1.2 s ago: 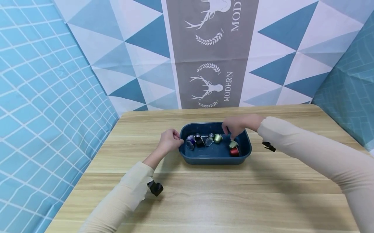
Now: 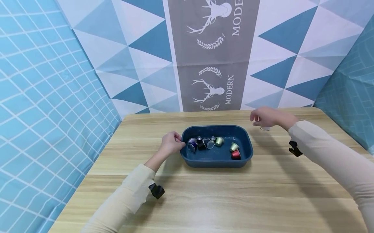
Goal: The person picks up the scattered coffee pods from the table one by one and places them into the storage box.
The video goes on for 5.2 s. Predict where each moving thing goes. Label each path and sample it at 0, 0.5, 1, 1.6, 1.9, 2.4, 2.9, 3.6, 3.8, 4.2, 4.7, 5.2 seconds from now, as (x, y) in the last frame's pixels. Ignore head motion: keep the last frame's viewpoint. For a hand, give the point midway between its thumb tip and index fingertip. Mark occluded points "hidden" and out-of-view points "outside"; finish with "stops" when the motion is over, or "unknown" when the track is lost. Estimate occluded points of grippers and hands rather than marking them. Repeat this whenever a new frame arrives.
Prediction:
dark coffee pod with silver lid: (265, 128) (265, 128) (265, 127) (263, 129) (260, 131) (261, 131) (263, 134) (265, 137) (264, 138) (261, 136) (256, 133) (245, 132)
right hand: (250, 124) (257, 124) (260, 125) (259, 129) (256, 131) (258, 133) (259, 136) (261, 140) (260, 140) (257, 139) (251, 135) (241, 135)

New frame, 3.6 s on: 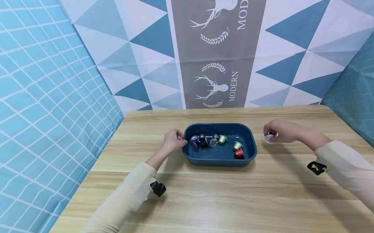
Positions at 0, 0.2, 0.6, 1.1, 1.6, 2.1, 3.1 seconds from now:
dark coffee pod with silver lid: (270, 137) (269, 138) (266, 136) (261, 133) (250, 132) (235, 132) (231, 141)
right hand: (266, 140) (265, 140) (261, 139) (256, 135) (245, 134) (231, 133) (228, 140)

